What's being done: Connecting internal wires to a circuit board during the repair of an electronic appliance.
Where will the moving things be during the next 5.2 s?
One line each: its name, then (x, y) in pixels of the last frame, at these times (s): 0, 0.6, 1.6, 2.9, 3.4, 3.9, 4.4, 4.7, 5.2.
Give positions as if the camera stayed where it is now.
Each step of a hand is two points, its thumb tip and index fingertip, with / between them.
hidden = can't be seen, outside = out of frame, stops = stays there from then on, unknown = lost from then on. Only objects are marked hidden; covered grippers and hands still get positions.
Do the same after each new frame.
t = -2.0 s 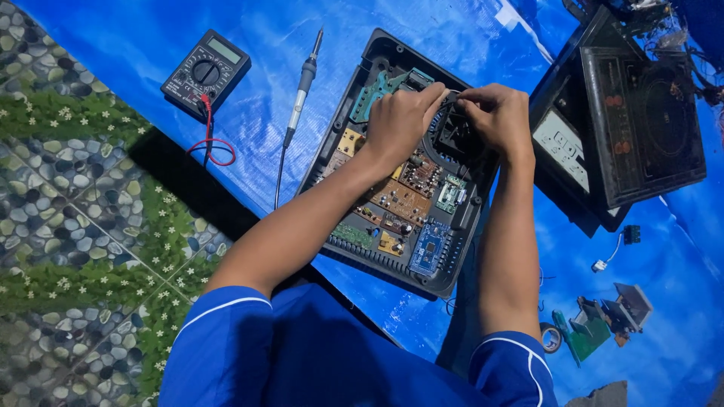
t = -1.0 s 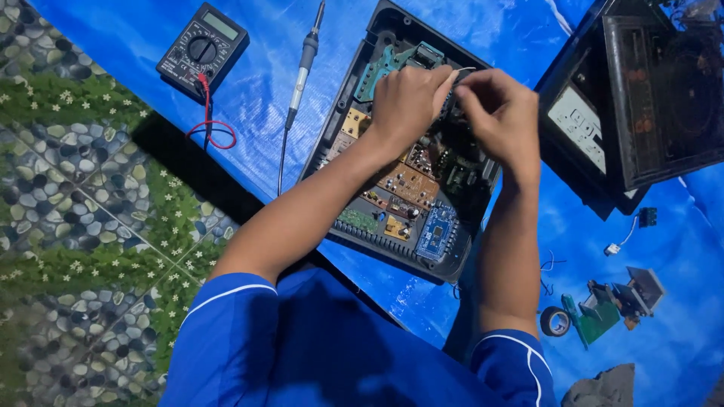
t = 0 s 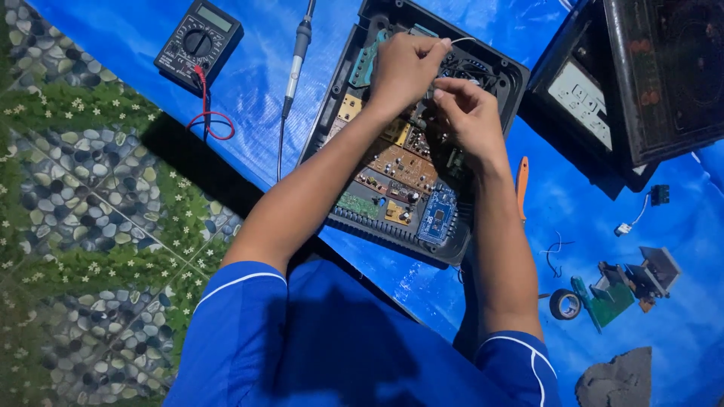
long white wire: (462, 40) (460, 51) (462, 64) (469, 61) (469, 57) (469, 56) (468, 61) stops
left hand: (443, 44)/(441, 58) (443, 59)/(446, 65) (309, 100)/(305, 86) (312, 126)/(312, 118) (312, 122)/(310, 113) (313, 113)/(313, 116) stops
right hand: (437, 96)/(434, 85) (424, 94)/(422, 86) (429, 91)/(429, 87) (428, 88)/(427, 83) (428, 85)/(427, 80) (426, 86)/(427, 83) (425, 89)/(427, 84) (424, 92)/(424, 85) (421, 93)/(421, 90)

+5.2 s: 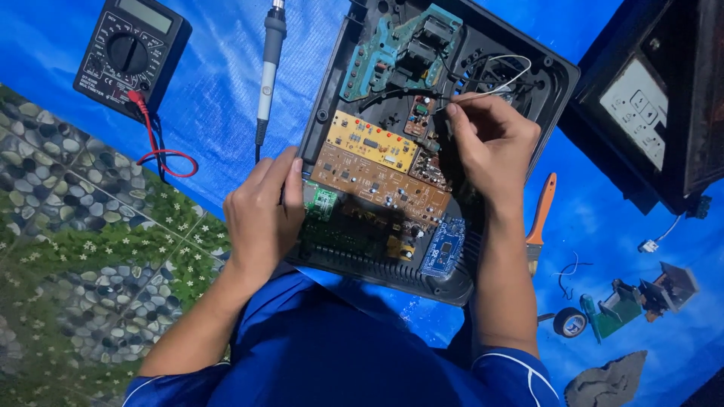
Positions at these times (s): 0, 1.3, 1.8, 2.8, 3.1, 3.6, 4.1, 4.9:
long white wire: (526, 69) (515, 67) stops
right hand: (452, 107)/(452, 103) (445, 109)/(447, 104) (442, 112)/(442, 104) (440, 107)/(442, 97) stops

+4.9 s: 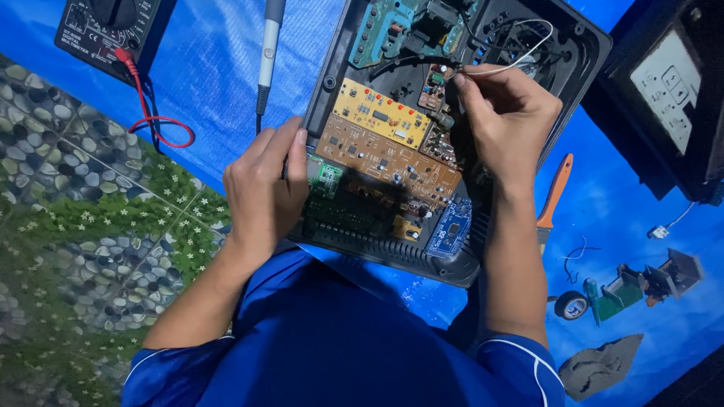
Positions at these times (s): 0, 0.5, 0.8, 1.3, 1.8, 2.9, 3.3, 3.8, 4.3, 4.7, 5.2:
long white wire: (545, 40) (544, 50) (543, 50) (544, 51) (544, 48) (545, 50) (552, 51) (551, 60) (548, 70) (549, 69) (531, 38)
right hand: (461, 79)/(468, 71) (457, 84)/(465, 77) (455, 77)/(464, 76) (456, 77)/(465, 77) (457, 69)/(465, 69) (460, 78)/(466, 61) (462, 77)/(473, 62) (476, 91)/(497, 85) (470, 114)/(479, 122) (494, 106)/(522, 98) (494, 80)/(518, 50)

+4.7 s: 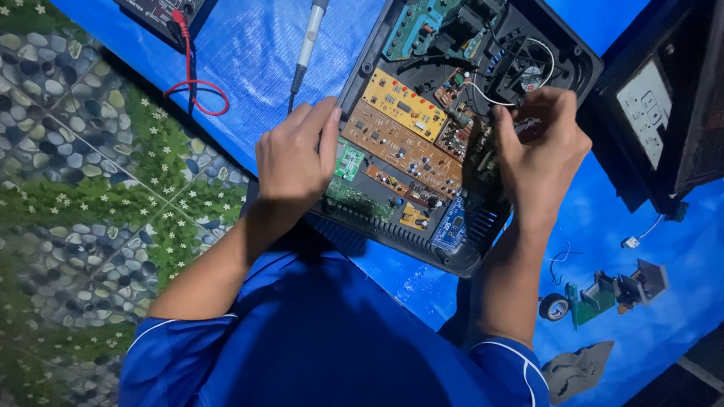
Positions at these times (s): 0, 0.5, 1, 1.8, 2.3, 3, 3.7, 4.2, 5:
long white wire: (546, 79) (538, 48) (533, 25) (548, 39) (549, 52) (541, 53) (531, 49) (529, 46) (513, 58)
right hand: (501, 107)/(528, 99) (508, 80)/(532, 52) (503, 68)/(506, 31) (505, 77)/(524, 37) (483, 94)/(498, 81) (509, 73)/(546, 40) (497, 66)/(535, 38) (482, 66)/(541, 27) (486, 68)/(514, 42)

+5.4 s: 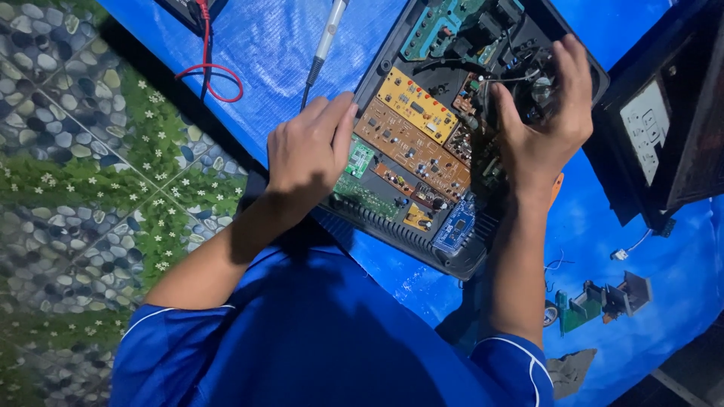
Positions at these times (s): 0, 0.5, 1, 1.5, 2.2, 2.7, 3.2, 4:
left hand: (347, 109)/(352, 100) (345, 110)/(350, 98) (353, 108)/(354, 100) (354, 111)/(354, 101) (363, 121)/(365, 107) (381, 116)/(374, 104) (380, 110)/(377, 97) (383, 93)/(375, 74)
right hand: (496, 85)/(559, 44) (521, 104)/(547, 98) (462, 118)/(470, 97) (471, 124)/(486, 99) (600, 212)/(631, 198) (549, 237)/(573, 225) (527, 242)/(541, 234) (516, 240)/(516, 241)

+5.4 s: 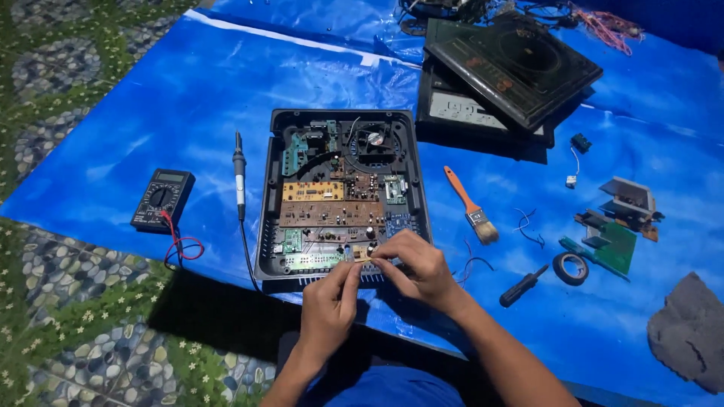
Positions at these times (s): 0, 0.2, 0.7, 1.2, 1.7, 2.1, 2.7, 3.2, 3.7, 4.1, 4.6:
short thin pale wire: (363, 261) (365, 263) (368, 268) (369, 273) (372, 275) (355, 285) stops
left hand: (357, 271)/(364, 271) (357, 274)/(364, 273) (356, 278)/(360, 278) (360, 281)/(359, 283) (366, 293)/(369, 298) (345, 274)/(361, 277) (336, 272)/(352, 284) (339, 272)/(354, 284) (351, 280)/(357, 274) (352, 281)/(360, 276) (351, 286)/(359, 286)
right hand: (377, 263)/(376, 256) (378, 263)/(377, 258) (380, 269)/(380, 265) (382, 274)/(381, 271) (381, 267)/(380, 264) (358, 302)/(360, 289) (368, 281)/(369, 277) (364, 287)/(362, 280) (370, 277)/(370, 269) (371, 271)/(371, 267) (396, 248)/(395, 244)

